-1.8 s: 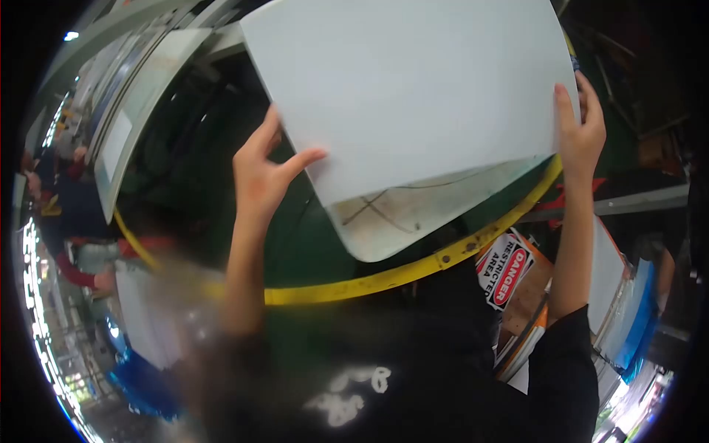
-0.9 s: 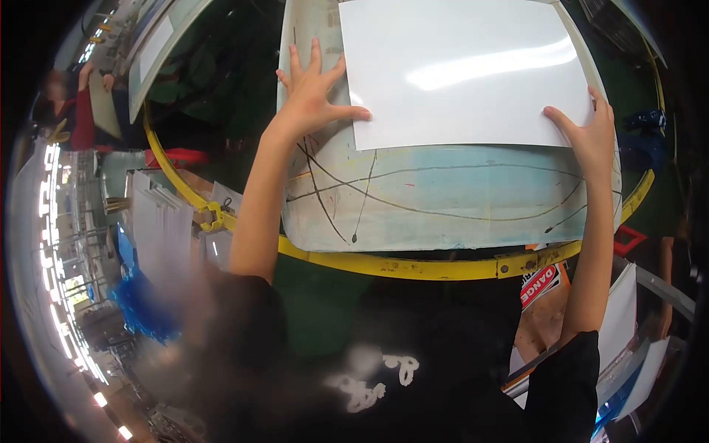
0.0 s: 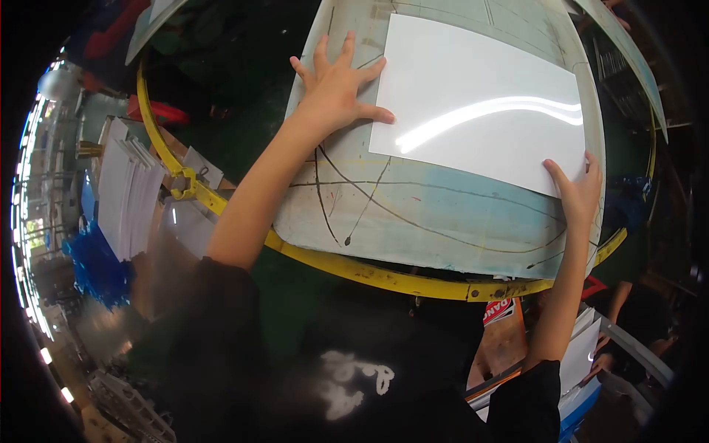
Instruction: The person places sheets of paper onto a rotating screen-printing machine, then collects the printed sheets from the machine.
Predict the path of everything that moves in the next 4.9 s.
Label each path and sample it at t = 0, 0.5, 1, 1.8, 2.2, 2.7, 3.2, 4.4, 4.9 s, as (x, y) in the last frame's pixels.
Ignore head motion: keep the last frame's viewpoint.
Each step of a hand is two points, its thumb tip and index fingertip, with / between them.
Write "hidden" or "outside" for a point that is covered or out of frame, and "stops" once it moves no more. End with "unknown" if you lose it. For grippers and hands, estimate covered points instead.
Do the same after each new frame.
glossy white sheet: (484, 105) (483, 97) outside stops
glossy white sheet: hidden hidden (581, 388) (573, 410) outside outside outside outside (566, 378)
left hand: (387, 124)/(382, 66) (390, 124)/(382, 64) (438, 236)/(502, 220) (469, 404)/(490, 403) outside (450, 442)/outside outside/(444, 439) (410, 402)/(424, 380) (418, 341)/(411, 319)
right hand: (548, 161)/(588, 153) (546, 164)/(590, 152) (556, 324)/(578, 309) (549, 407)/(562, 399) outside (453, 430)/(463, 442) (547, 400)/(554, 386) (550, 408)/(567, 389) (562, 374)/(568, 357)

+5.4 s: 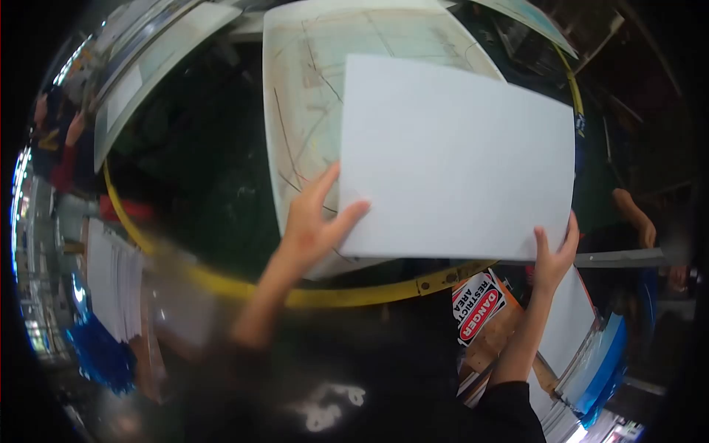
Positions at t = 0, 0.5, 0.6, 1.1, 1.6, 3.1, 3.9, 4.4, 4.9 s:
glossy white sheet: (456, 164) (377, 118) (372, 117) (370, 123) (368, 123) (361, 118) (107, 121) stops
glossy white sheet: hidden hidden hidden hidden hidden (583, 331) (583, 331) (573, 345) (598, 350)
left hand: (365, 206)/(349, 164) (293, 180)/(275, 128) (290, 180)/(271, 130) (292, 180)/(271, 131) (292, 179)/(270, 130) (307, 159)/(310, 115) (371, 336)/(379, 328) (354, 342)/(361, 332) (499, 394)/(513, 354)
right hand: (534, 225)/(568, 210) (432, 151)/(469, 121) (427, 148)/(464, 118) (424, 148)/(457, 118) (424, 151)/(457, 121) (431, 170)/(440, 132) (516, 334)/(545, 320) (527, 339)/(542, 321) (535, 361)/(553, 354)

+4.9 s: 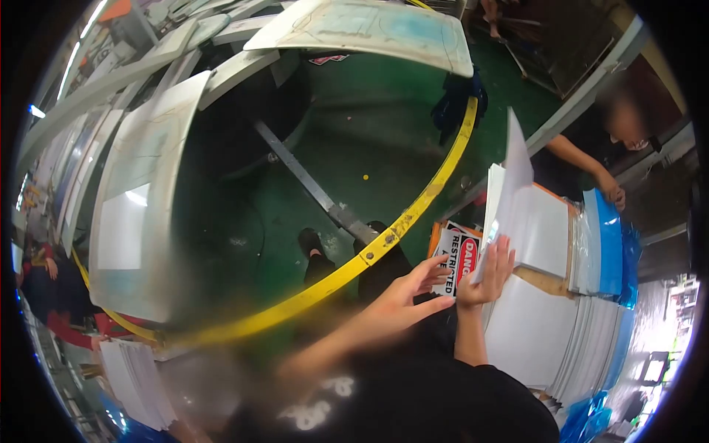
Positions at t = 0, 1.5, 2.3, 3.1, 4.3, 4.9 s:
glossy white sheet: (507, 199) (231, 151) (232, 159) (233, 158) (268, 149) (268, 149)
left hand: (450, 301)/(448, 261) (218, 215)/(194, 194) (219, 216)/(197, 197) (217, 215)/(198, 199) (387, 345)/(403, 320) (367, 364)/(369, 316)
right hand: (483, 259)/(492, 241) (298, 148)/(330, 113) (303, 156)/(332, 120) (306, 154)/(336, 121) (492, 262)/(494, 227) (500, 257)/(502, 224)

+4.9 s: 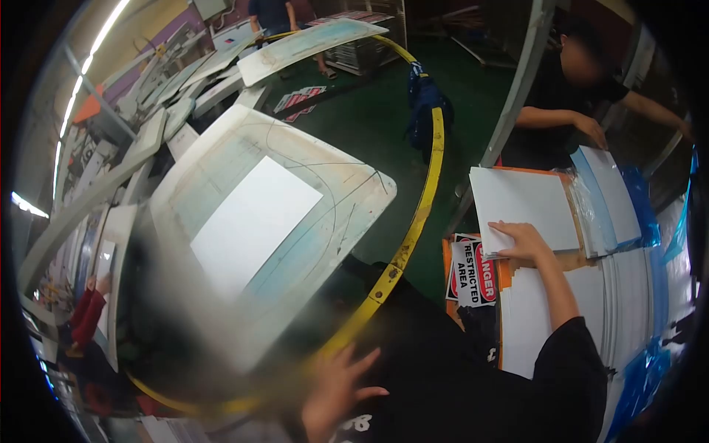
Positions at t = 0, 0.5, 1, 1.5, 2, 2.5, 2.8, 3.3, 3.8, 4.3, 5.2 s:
glossy white sheet: (525, 208) (534, 203) (356, 219) (381, 297) (442, 384) (453, 386) (442, 381) (385, 298) (339, 246) (251, 215) (252, 227)
left hand: (387, 395)/(379, 351) (378, 377)/(368, 341) (336, 354)/(317, 332) (266, 394)/(263, 389) outside/(295, 418) (293, 442)/(317, 418) (292, 433)/(311, 407) (282, 344)/(297, 333) (260, 306)/(257, 298) (227, 278)/(193, 261) (231, 288)/(200, 267)
right hand: (502, 256)/(493, 224) (527, 237)/(518, 217) (372, 383)/(375, 373) (472, 259)/(496, 207) (578, 292)/(541, 313) (579, 284)/(550, 305) (576, 281)/(544, 303) (502, 245)/(485, 257) (437, 211)/(435, 206) (292, 183)/(304, 162) (289, 207)/(299, 176)

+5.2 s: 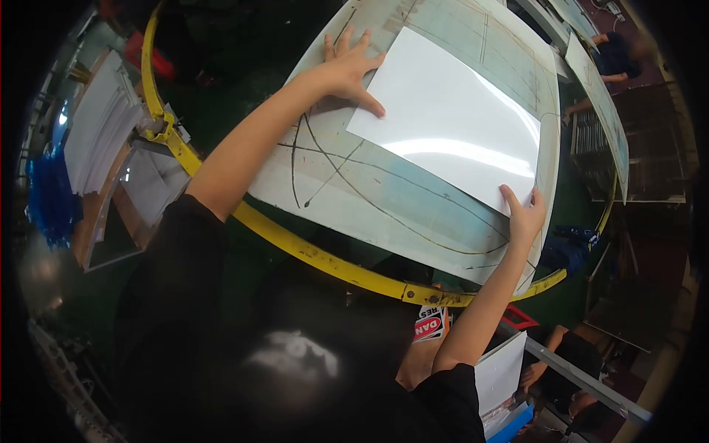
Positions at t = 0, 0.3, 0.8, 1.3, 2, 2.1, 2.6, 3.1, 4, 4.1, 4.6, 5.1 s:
glossy white sheet: hidden hidden hidden hidden (501, 392) (501, 392) (502, 397) (539, 432) (550, 388) (536, 387) (496, 408) (521, 375)
left hand: (374, 120)/(382, 56) (376, 120)/(379, 57) (380, 122)/(378, 65) (377, 118)/(378, 63) (340, 276)/(358, 247) (341, 315)/(357, 304) (367, 355)/(380, 344) outside (429, 425)/(463, 409) (426, 416)/(463, 398) (410, 414)/(442, 424) (429, 405)/(446, 397)
right hand: (503, 187)/(533, 189) (503, 186)/(532, 189) (500, 187)/(528, 187) (500, 186)/(529, 184) (461, 373)/(496, 347) (449, 389)/(479, 362) (474, 401)/(503, 387) outside (410, 414)/(478, 407) (438, 409)/(499, 403) (492, 394)/(527, 394) (517, 396)/(530, 399)

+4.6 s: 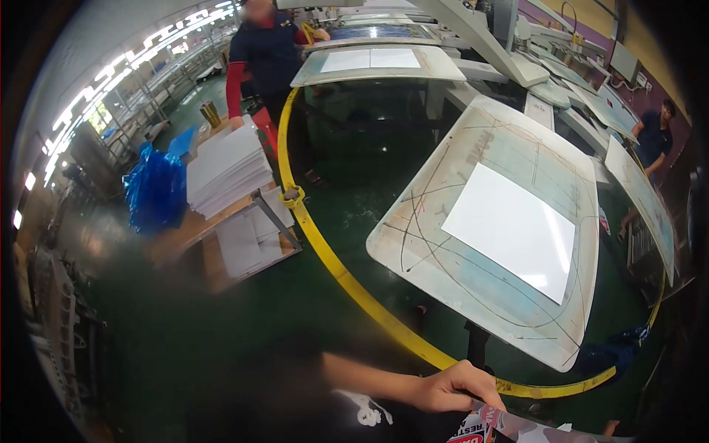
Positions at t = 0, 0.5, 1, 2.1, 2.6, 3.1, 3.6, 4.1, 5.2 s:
glossy white sheet: (543, 432) (565, 409) (542, 342) (522, 219) (514, 222) (511, 222) (510, 221) (519, 232) (519, 232)
left hand: (468, 407)/(497, 411) (486, 397)/(501, 387) (474, 326)/(477, 304) (463, 227)/(465, 192) (458, 231)/(460, 195) (459, 230)/(459, 198) (458, 227)/(461, 197) (463, 238)/(483, 197) (465, 379)/(484, 368)
right hand: (537, 437)/(571, 441) outside (545, 427)/(556, 434) (555, 271)/(583, 272) (548, 274)/(578, 274) (546, 272)/(576, 273) (549, 274)/(573, 268) (526, 410)/(556, 385) outside

